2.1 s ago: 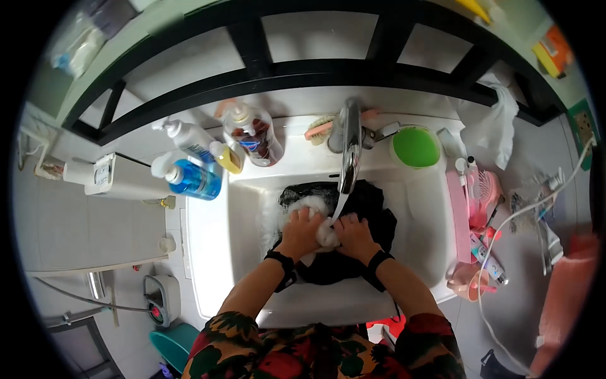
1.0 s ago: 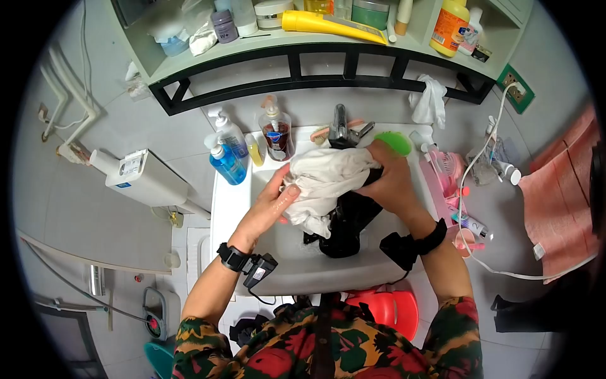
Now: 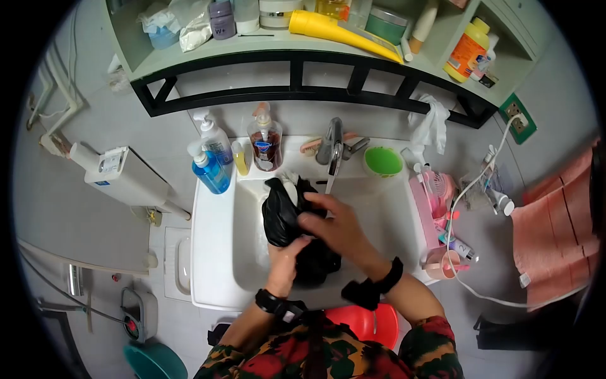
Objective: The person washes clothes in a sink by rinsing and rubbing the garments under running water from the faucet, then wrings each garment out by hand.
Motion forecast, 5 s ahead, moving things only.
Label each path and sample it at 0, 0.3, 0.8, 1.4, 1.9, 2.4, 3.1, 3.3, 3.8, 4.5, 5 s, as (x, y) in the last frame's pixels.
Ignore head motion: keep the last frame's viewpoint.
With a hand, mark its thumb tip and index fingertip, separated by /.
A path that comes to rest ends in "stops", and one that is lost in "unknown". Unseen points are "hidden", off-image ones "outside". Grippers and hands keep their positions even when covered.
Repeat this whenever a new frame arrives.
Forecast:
black and white garment: (297, 227) (290, 242) (313, 240) (297, 243) (306, 249) (297, 251) (284, 201) (277, 215) (305, 242) (303, 227) (287, 228)
left hand: (311, 237)/(299, 216) (264, 253)/(273, 244) (293, 245)/(305, 243) (296, 240)/(297, 224) (318, 249)/(299, 218) (324, 251)/(305, 232) (269, 192)/(281, 182) (260, 225)/(271, 208) (285, 286)/(312, 288) (249, 264)/(280, 271) (235, 241)/(229, 224)
right hand: (304, 215)/(313, 194) (367, 142)/(368, 137) (341, 206)/(318, 181) (315, 228)/(308, 195) (317, 223)/(313, 215) (299, 227)/(301, 220) (324, 252)/(277, 272) (325, 238)/(298, 222) (339, 216)/(319, 200) (375, 212)/(348, 181) (349, 219)/(333, 202)

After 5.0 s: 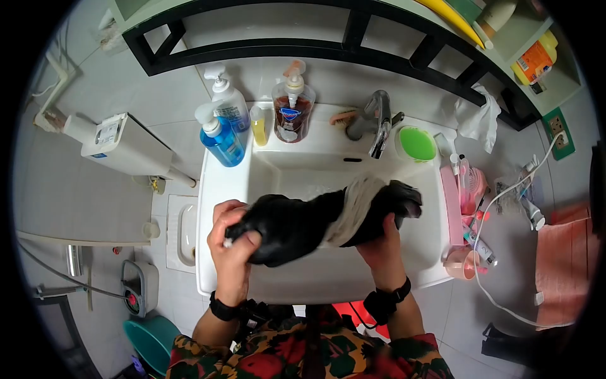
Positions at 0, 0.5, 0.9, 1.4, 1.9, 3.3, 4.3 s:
black and white garment: (322, 222) (334, 222) (327, 221) (285, 250) (267, 238) (291, 233) (286, 245)
left hand: (256, 238)/(249, 216) (337, 308)/(340, 301) (336, 312)/(337, 306) (243, 299)/(232, 279) (276, 252)/(249, 215) (295, 271)/(273, 199) (293, 263)/(291, 236)
right hand: (393, 215)/(372, 191) (339, 216)/(330, 213) (317, 237)/(315, 221) (298, 241)/(299, 234) (253, 262)/(257, 246) (291, 213)/(300, 200) (314, 225)/(295, 213)

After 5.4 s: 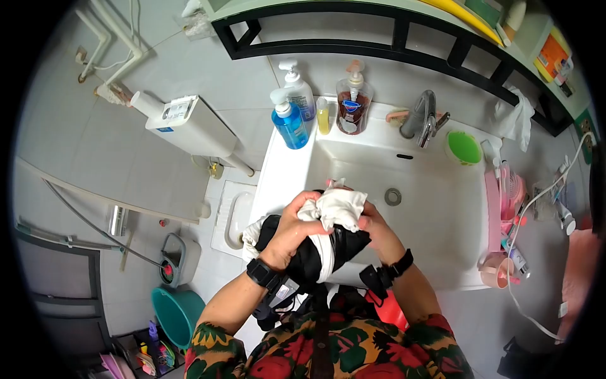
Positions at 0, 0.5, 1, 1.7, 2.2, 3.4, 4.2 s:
black and white garment: (312, 237) (309, 240) (299, 246) (302, 249) (322, 256) (308, 219) (207, 215)
left hand: (332, 230)/(327, 202) (359, 257)/(345, 197) (357, 236)/(334, 199) (357, 245)/(342, 207) (281, 230)/(267, 222) (309, 297)/(313, 274) (291, 289)/(317, 282)
right hand: (364, 221)/(335, 188) (356, 196)/(356, 176) (336, 199)/(338, 195) (342, 234)/(345, 197) (352, 234)/(359, 205) (333, 187)/(338, 168) (235, 193)/(227, 160)

